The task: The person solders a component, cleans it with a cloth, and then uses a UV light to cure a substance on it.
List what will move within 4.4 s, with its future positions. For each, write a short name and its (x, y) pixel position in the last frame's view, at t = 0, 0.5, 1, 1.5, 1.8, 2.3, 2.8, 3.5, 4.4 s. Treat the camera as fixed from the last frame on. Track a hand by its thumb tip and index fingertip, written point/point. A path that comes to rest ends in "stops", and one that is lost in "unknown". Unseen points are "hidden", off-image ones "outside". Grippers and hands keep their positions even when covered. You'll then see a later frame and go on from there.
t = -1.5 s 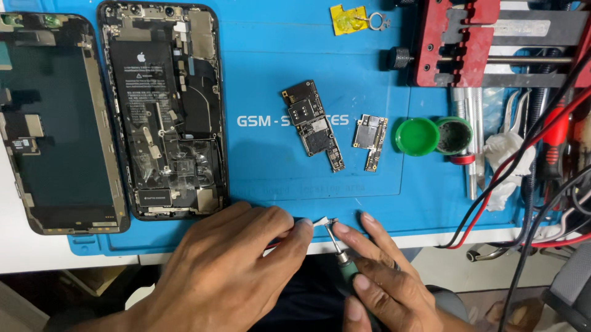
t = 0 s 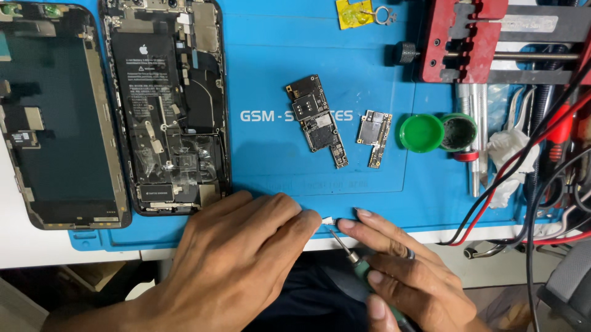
left hand: (299, 228)/(304, 235) (291, 224)/(309, 230) (309, 220)/(312, 227) (297, 214)/(309, 228) (301, 218)/(310, 228) (306, 218)/(304, 234) (299, 219)/(305, 231) (309, 218)/(309, 227) (313, 210)/(304, 230)

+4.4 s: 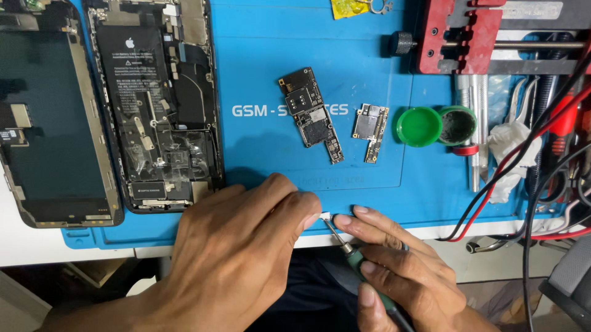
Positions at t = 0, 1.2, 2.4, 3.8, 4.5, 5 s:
left hand: (309, 207)/(300, 228) (298, 209)/(305, 226) (293, 210)/(307, 219) (286, 214)/(307, 218) (293, 219)/(305, 217) (290, 215)/(303, 222)

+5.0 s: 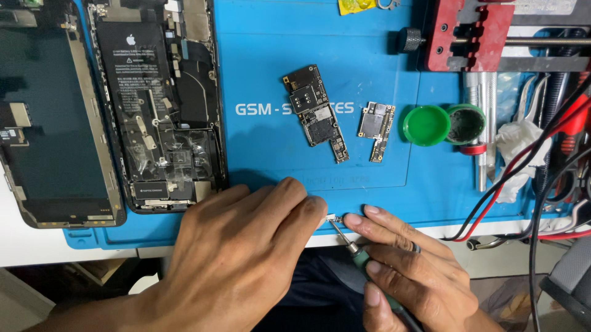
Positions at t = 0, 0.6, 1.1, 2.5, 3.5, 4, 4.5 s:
left hand: (295, 215)/(307, 222) (321, 218)/(309, 226) (317, 210)/(297, 240) (328, 256)/(307, 241) (320, 269)/(300, 252) (331, 281)/(308, 251) (320, 254)/(308, 243)

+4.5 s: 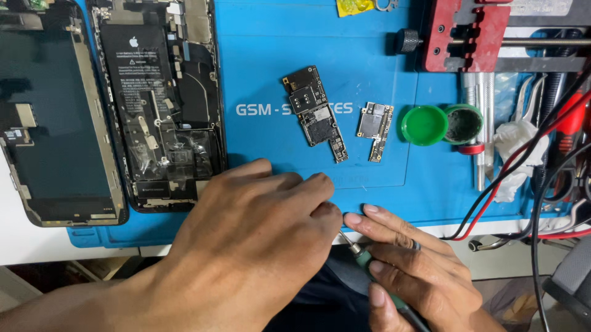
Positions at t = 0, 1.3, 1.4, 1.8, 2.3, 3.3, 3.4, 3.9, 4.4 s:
green-handled soldering iron: (372, 270) (368, 270) (368, 270) (369, 270) (391, 271) (389, 271) stops
left hand: (321, 252)/(308, 242) (337, 253)/(306, 248) (335, 251)/(306, 247) (335, 253)/(307, 247) (343, 257)/(313, 243) (333, 251)/(312, 240) (335, 265)/(309, 245) (335, 259)/(319, 238) (335, 250)/(311, 244)
right hand: (376, 287)/(372, 277) (373, 291)/(370, 278) (373, 291)/(370, 278) (373, 291)/(372, 277) (398, 291)/(402, 274) (387, 284)/(386, 275) (383, 286)/(379, 274) (380, 286)/(372, 274) (384, 286)/(380, 274)

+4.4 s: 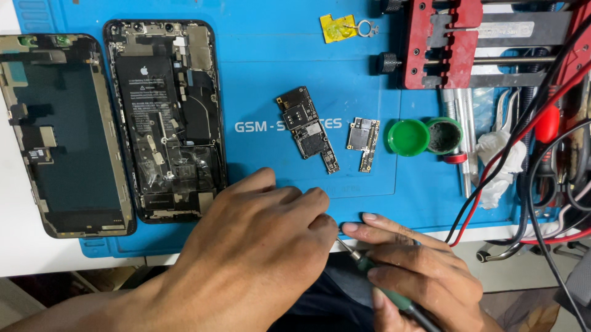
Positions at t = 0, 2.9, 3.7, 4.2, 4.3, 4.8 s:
small white flex connector with lead: hidden (357, 287) outside outside outside (308, 281)
left hand: (330, 260)/(306, 254) (341, 324)/(341, 305) outside outside outside (301, 312)/(304, 287)

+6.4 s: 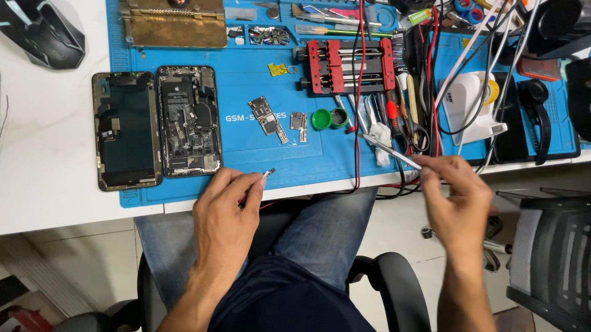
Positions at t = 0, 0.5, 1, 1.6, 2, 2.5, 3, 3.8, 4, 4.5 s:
silver craft knife: (395, 154) (369, 138) (365, 136) (359, 135) stops
silver craft knife: hidden hidden (367, 117) (398, 106) (319, 222) (310, 211) stops
left hand: (263, 185)/(263, 183) (264, 185)/(264, 184) (262, 185)/(264, 183) (260, 184)/(261, 190) (260, 182)/(259, 193) stops
right hand: (428, 173)/(416, 159) (370, 161)/(377, 147) (363, 124)/(374, 114) (412, 134)/(421, 128) (297, 215)/(299, 204) (287, 202)/(287, 193) stops

